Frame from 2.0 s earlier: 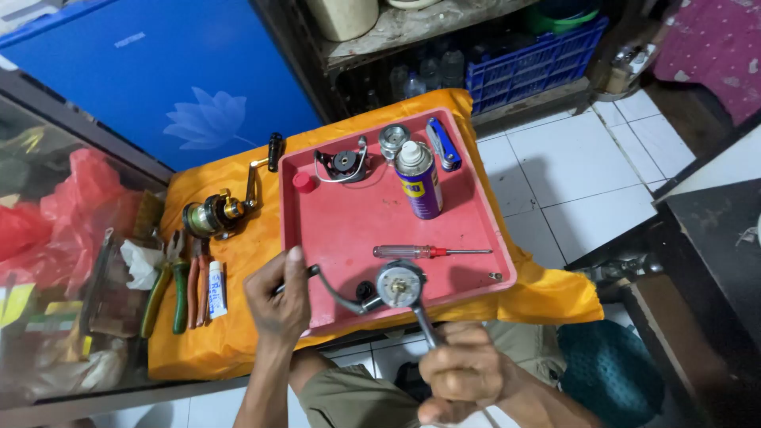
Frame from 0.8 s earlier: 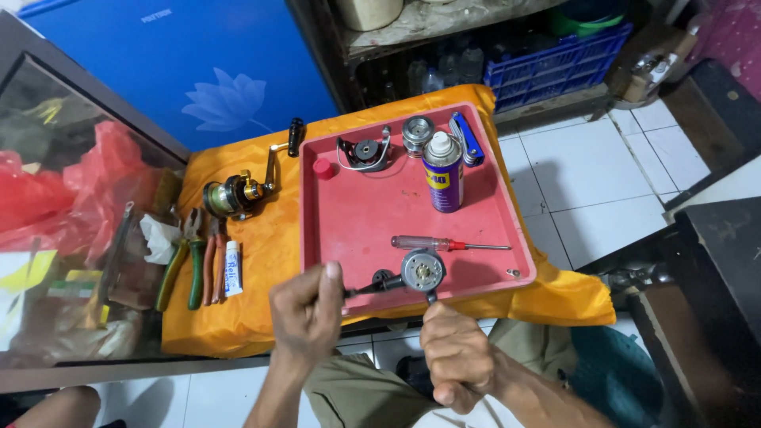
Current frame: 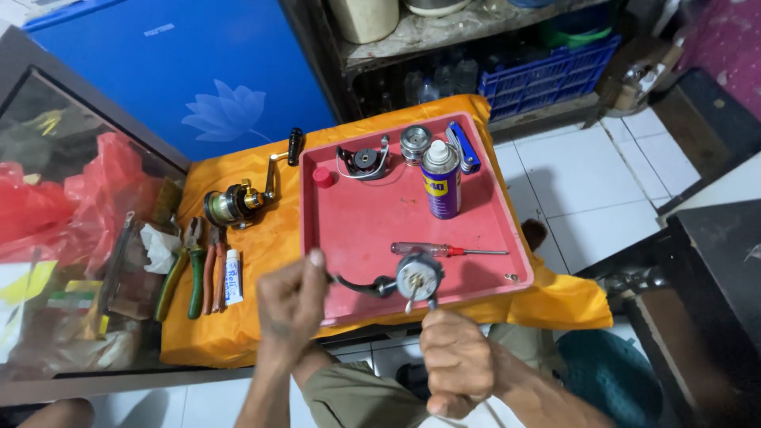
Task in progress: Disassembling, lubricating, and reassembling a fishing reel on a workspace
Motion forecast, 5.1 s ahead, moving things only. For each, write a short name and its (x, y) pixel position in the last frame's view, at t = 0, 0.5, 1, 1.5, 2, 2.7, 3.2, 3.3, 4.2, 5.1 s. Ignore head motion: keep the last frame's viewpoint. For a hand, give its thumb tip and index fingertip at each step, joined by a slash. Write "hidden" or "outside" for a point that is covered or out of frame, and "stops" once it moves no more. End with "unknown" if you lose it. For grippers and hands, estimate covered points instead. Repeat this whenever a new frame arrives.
grey spinning reel body with crank handle: (417, 277) (441, 247) (442, 268) (436, 255) (450, 243) (456, 239) (439, 269) (444, 268) (429, 259) (433, 248)
left hand: (317, 258)/(313, 307) (375, 292)/(368, 328) (376, 239)/(368, 279) (353, 227)/(336, 273) (386, 286)/(371, 322) (392, 281)/(369, 317) (356, 219)/(346, 261) (372, 236)/(368, 276) (365, 237)/(357, 273) (380, 258)/(376, 295)
right hand: (436, 409)/(449, 384) (450, 360)/(459, 350) (460, 389)/(465, 370) (446, 363)/(453, 358) (465, 356)/(470, 349) (468, 352)/(472, 344) (468, 389)/(468, 377) (474, 391)/(473, 376) (450, 363)/(456, 356) (437, 361)/(449, 344)

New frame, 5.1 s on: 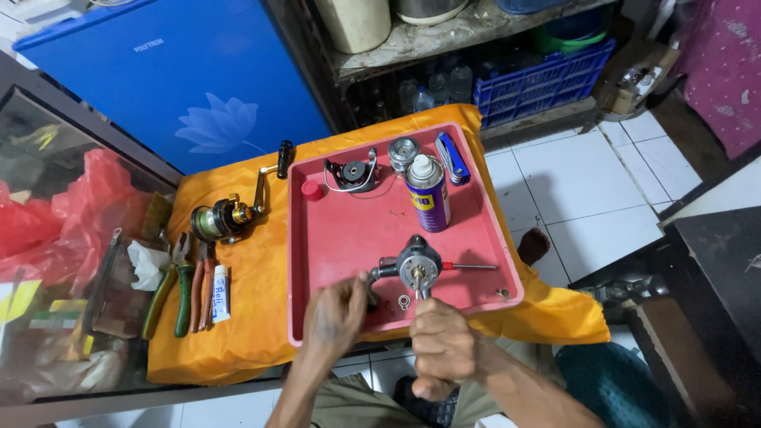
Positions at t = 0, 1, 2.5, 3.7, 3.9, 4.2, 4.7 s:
grey spinning reel body with crank handle: (417, 266) (412, 269) (416, 257) (411, 250) (408, 254) (418, 253) (394, 266)
left hand: (365, 276)/(363, 314) (348, 235)/(338, 269) (359, 286)/(345, 304) (349, 297)/(341, 333) (330, 242)/(314, 283) (355, 246)/(344, 284) (296, 230)/(292, 286)
right hand: (416, 391)/(433, 369) (424, 379)/(435, 366) (429, 345)/(436, 351) (416, 335)/(426, 341) (417, 341)/(429, 346) (432, 350)/(440, 353) (410, 386)/(424, 379)

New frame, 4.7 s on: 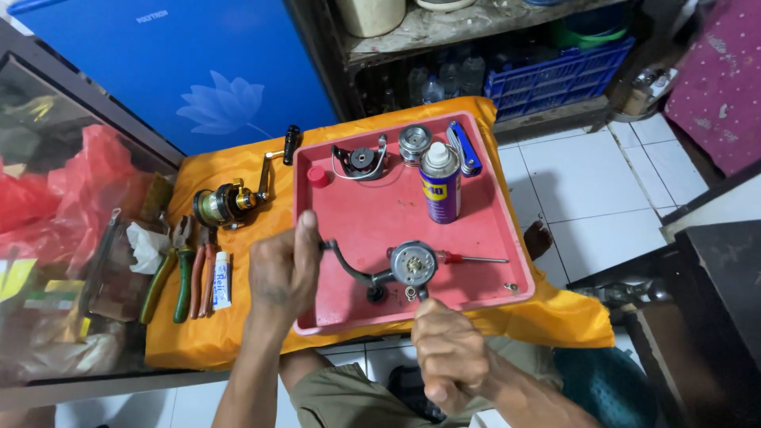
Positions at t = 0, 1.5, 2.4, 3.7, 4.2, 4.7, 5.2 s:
grey spinning reel body with crank handle: (413, 264) (410, 268) (338, 181) (334, 182) (337, 186) stops
left hand: (311, 221)/(303, 279) (314, 237)/(334, 272) (332, 159)/(365, 162) (324, 141)/(364, 151) (318, 144)/(362, 156) (321, 147)/(368, 159) (325, 146)/(372, 162)
right hand: (432, 391)/(441, 382) outside/(441, 406) (311, 272)/(336, 262) (330, 199)/(335, 166) stops

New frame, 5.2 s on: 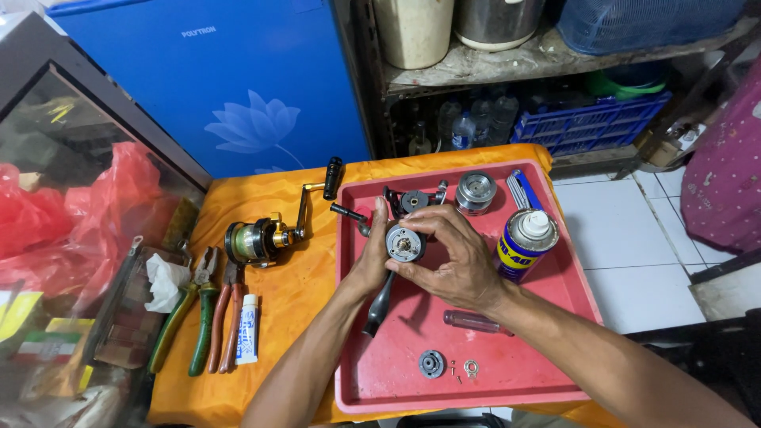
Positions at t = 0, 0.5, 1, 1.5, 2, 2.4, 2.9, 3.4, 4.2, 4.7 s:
grey spinning reel body with crank handle: (403, 243) (403, 241) (403, 239) (401, 237) (402, 239) (399, 237) (379, 225) (387, 239) (370, 223) (365, 231)
left hand: (390, 196)/(430, 213) (389, 189)/(433, 202) (379, 189)/(424, 203) (381, 186)/(432, 199) (385, 193)/(427, 211) (370, 200)/(416, 215) (377, 209)/(369, 200) (415, 242)/(390, 217) (341, 183)/(379, 198) (340, 190)/(398, 202)
right hand: (392, 260)/(402, 222) (392, 259)/(398, 219) (394, 257)/(400, 217) (393, 257)/(402, 216) (395, 257)/(406, 220) (399, 256)/(404, 219) (424, 239)/(405, 215) (422, 223)/(403, 245) (411, 248)/(398, 232) (402, 252)/(401, 219)

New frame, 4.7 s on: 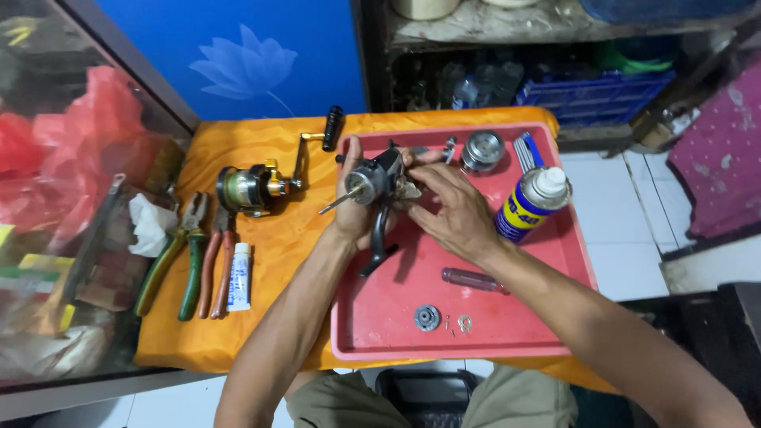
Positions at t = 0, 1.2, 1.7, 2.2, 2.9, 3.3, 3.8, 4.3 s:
grey spinning reel body with crank handle: (373, 181) (365, 175) (351, 169) (385, 187) (416, 201) stops
left hand: (351, 133)/(411, 151) (341, 121)/(397, 138) (309, 137)/(362, 138) (362, 138)/(405, 163) (398, 159)/(431, 150) (396, 161)/(429, 170) (396, 161)/(433, 174) (402, 152)/(446, 159)
right hand: (409, 206)/(410, 171) (416, 232)/(419, 228) (407, 227)/(410, 223) (423, 188)/(413, 176) (396, 219)/(415, 166) (398, 223)/(417, 179) (401, 223)/(419, 183) (399, 223)/(410, 179)

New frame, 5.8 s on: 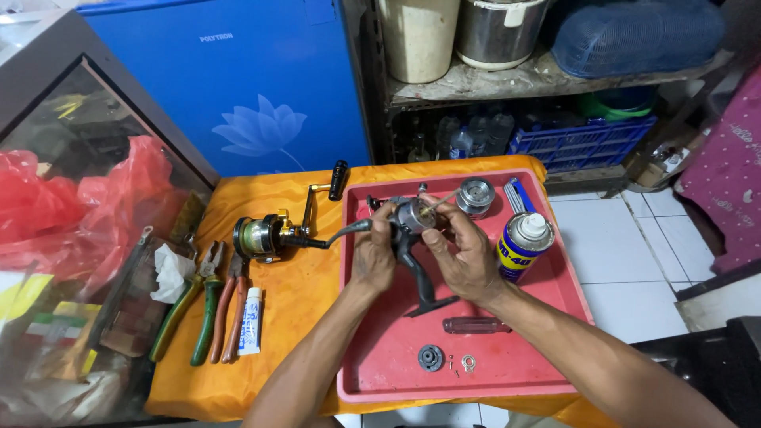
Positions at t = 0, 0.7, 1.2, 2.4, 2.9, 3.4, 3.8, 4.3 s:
grey spinning reel body with crank handle: (410, 219) (384, 219) (387, 224) (405, 264) (400, 247) (401, 243) (398, 241) (395, 237)
left hand: (390, 218)/(409, 228) (363, 196)/(400, 228) (351, 194)/(418, 224) (407, 233)/(436, 236) (392, 219)/(418, 236) (389, 219)/(406, 224) (385, 220)/(399, 220) (387, 219)/(390, 213)
right hand: (426, 231)/(424, 198) (400, 259)/(401, 221) (408, 254)/(410, 229) (394, 289)/(401, 240) (405, 269)/(412, 251) (415, 256)/(418, 239) stops

